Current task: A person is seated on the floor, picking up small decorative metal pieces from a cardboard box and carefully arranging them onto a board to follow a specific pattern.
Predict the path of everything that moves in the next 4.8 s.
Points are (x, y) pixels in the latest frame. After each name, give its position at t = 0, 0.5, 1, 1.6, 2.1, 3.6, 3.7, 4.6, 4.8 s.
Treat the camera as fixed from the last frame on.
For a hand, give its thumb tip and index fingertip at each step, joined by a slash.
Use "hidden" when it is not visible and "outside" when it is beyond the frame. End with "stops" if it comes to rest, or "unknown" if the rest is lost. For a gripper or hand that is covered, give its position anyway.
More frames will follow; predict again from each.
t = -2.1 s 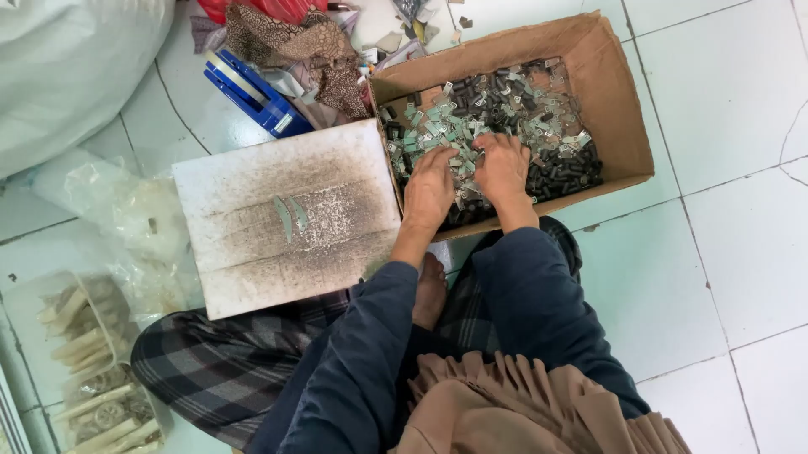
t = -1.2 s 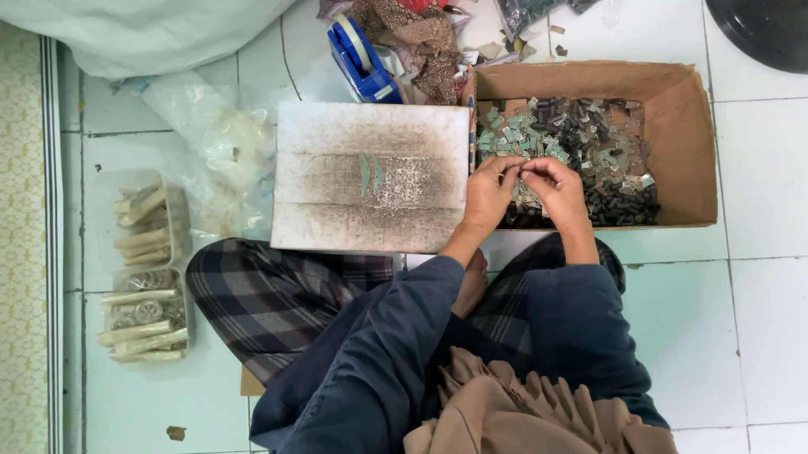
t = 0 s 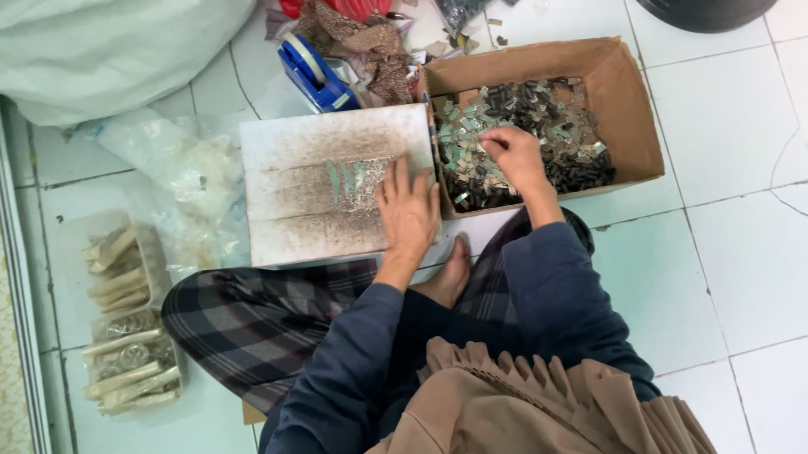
curved metal piece: hidden hidden (487, 176) (385, 170) (372, 173) (374, 182) stops
left hand: (437, 185)/(429, 172) (487, 197)/(481, 183) (484, 188)/(485, 173) (371, 202)/(370, 182) (384, 197)/(380, 182) (503, 177)/(498, 155) (502, 175)/(498, 154) (484, 164)/(488, 154) (485, 164)/(489, 155)
right hand: (485, 142)/(483, 135) (511, 192)/(505, 185) (493, 176)/(489, 168) (390, 165)/(383, 150) (383, 165)/(377, 156) (504, 164)/(518, 129) (505, 167)/(514, 135) (571, 164)/(554, 160) (539, 145)/(539, 145)

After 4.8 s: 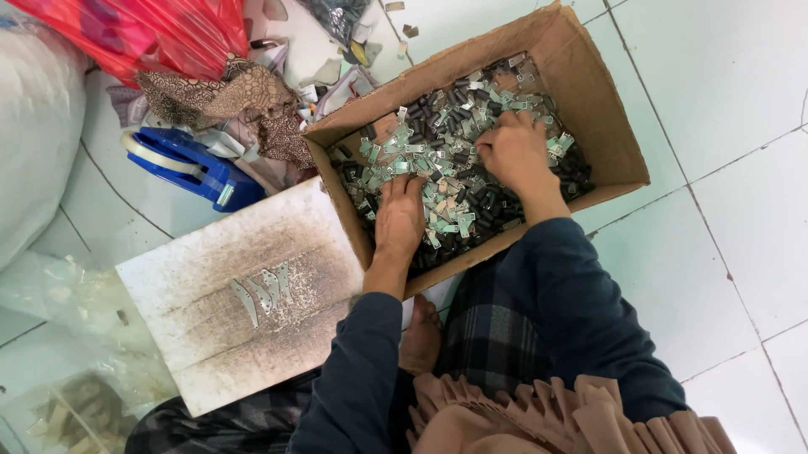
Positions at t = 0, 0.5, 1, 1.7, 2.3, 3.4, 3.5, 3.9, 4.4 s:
curved metal piece: hidden hidden (424, 203) (368, 227) (289, 274) (283, 280) stops
curved metal piece: hidden hidden hidden hidden hidden hidden hidden (417, 189) (280, 315)
left hand: (418, 195)/(422, 181) (423, 200)/(425, 190) (404, 186)/(414, 170) (350, 250)/(345, 230) (299, 308)/(289, 293) (420, 240)/(419, 222) (418, 241)/(418, 226) (420, 235)/(416, 202) (268, 352)/(262, 333)
right hand: (482, 149)/(483, 147) (456, 172)/(462, 168) (432, 203)/(430, 202) (374, 220)/(369, 202) (301, 255)/(293, 251) (419, 207)/(416, 201) (423, 203)/(413, 187) (423, 191)/(415, 178) (276, 311)/(263, 295)

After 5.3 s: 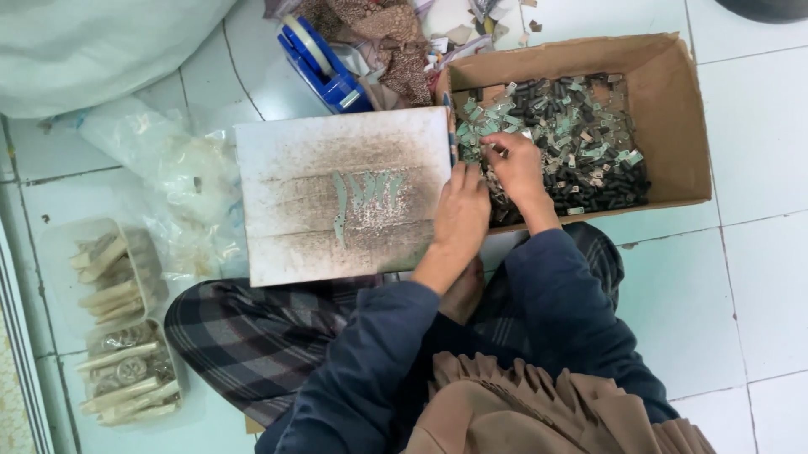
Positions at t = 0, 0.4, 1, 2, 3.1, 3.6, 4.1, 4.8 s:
curved metal piece: hidden hidden hidden (502, 159) (353, 223) (367, 215) stops
left hand: (481, 193)/(484, 185) (484, 205)/(469, 196) (493, 196)/(479, 188) (495, 203)/(483, 196) (365, 251)/(358, 235) (456, 209)/(477, 193) (474, 187)/(477, 185) (479, 184)/(480, 182)
right hand: (487, 150)/(483, 139) (476, 169)/(476, 160) (515, 176)/(508, 171) (503, 161)/(498, 158) (351, 213)/(343, 211) (505, 173)/(501, 167) (536, 173)/(531, 165) (531, 166)/(521, 153)

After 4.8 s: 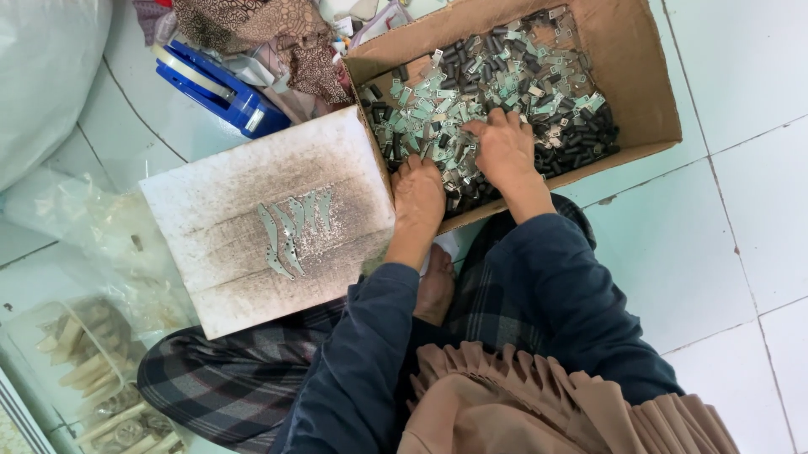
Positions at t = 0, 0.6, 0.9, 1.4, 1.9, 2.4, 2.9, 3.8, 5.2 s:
curved metal piece: hidden hidden hidden (470, 151) (316, 252) (315, 256) stops
curved metal piece: hidden hidden hidden hidden hidden hidden hidden (478, 142) (324, 266)
left hand: (428, 175)/(429, 173) (431, 179)/(430, 176) (434, 176)/(429, 168) (467, 161)/(467, 146) (312, 279)/(305, 268) (360, 247)/(357, 231) (452, 189)/(448, 178) (460, 171)/(454, 159) (386, 223)/(393, 212)
right hand: (480, 143)/(467, 130) (469, 157)/(465, 143) (468, 161)/(470, 154) (473, 143)/(474, 132) (314, 233)/(307, 224) (413, 165)/(408, 153) (477, 142)/(469, 133) (484, 133)/(483, 129) (424, 173)/(416, 167)

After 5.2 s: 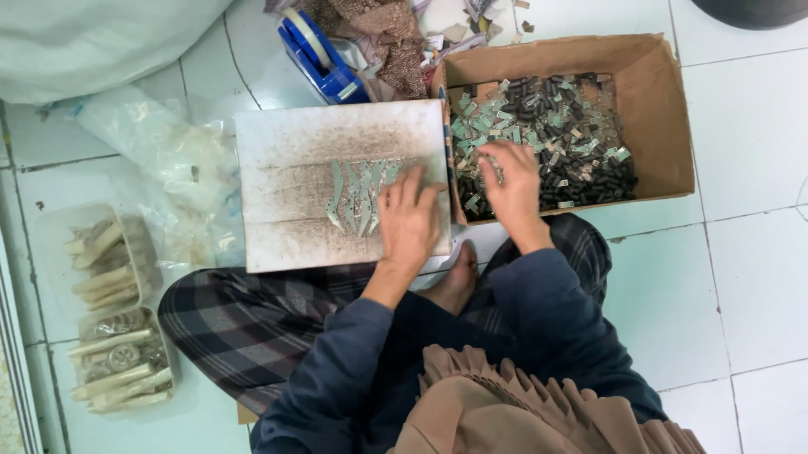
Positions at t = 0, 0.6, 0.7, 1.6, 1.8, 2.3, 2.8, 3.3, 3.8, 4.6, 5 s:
curved metal piece: hidden hidden hidden (514, 137) (448, 172) (371, 194) hidden hidden hidden hidden hidden
left hand: (434, 196)/(444, 187) (471, 178)/(471, 172) (473, 172)/(474, 166) (503, 151)/(503, 140) (428, 188)/(429, 168) (206, 277)/(204, 261) (187, 268)/(193, 259) (188, 268)/(192, 261) (191, 266)/(196, 261) (201, 271)/(202, 261) (205, 268)/(207, 261)
right hand: (479, 159)/(475, 151) (500, 173)/(495, 158) (499, 174)/(497, 160) (521, 138)/(521, 128) (463, 167)/(459, 158) (379, 200)/(373, 190) (217, 224)/(211, 221) (210, 185)/(195, 150) (179, 167)/(174, 167) (194, 156)/(183, 147) (189, 169)/(172, 162)

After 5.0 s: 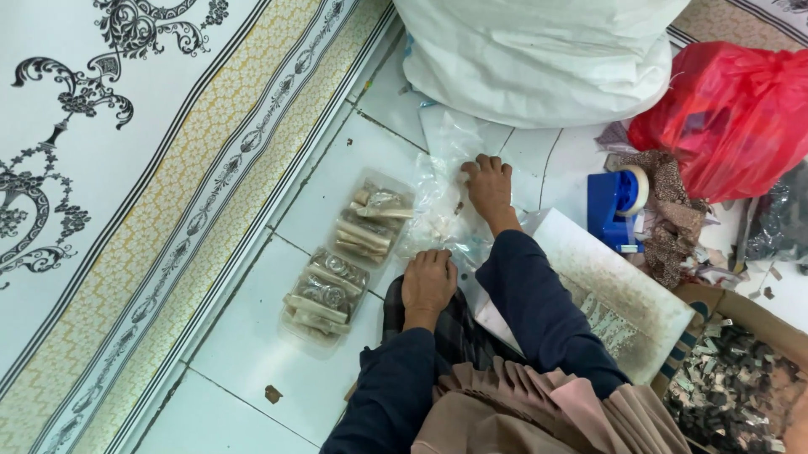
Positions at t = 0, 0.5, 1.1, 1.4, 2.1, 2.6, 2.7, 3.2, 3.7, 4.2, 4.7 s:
small clear plastic bag: (457, 206) (505, 208) (586, 291) (584, 300) (568, 308) (582, 309) (582, 307) (587, 295) (599, 289) (607, 284) (630, 288)
left hand: (448, 259)/(448, 254) (444, 257)/(442, 252) (476, 257)/(483, 244) (614, 339)/(596, 290) (575, 319)/(582, 292) (600, 336)/(607, 291) (593, 331)/(607, 291) (582, 299)/(608, 279) (598, 291)/(610, 274) (605, 282)/(617, 267) (635, 285)/(650, 267)
right hand: (470, 182)/(467, 169) (553, 182)/(566, 157) (593, 291)/(623, 257) (595, 295)/(624, 269) (605, 311)/(621, 283) (597, 322)/(620, 292) (597, 321)/(620, 292) (603, 300)/(611, 300) (622, 311)/(626, 307) (669, 298)/(677, 291) (592, 277)/(602, 274)

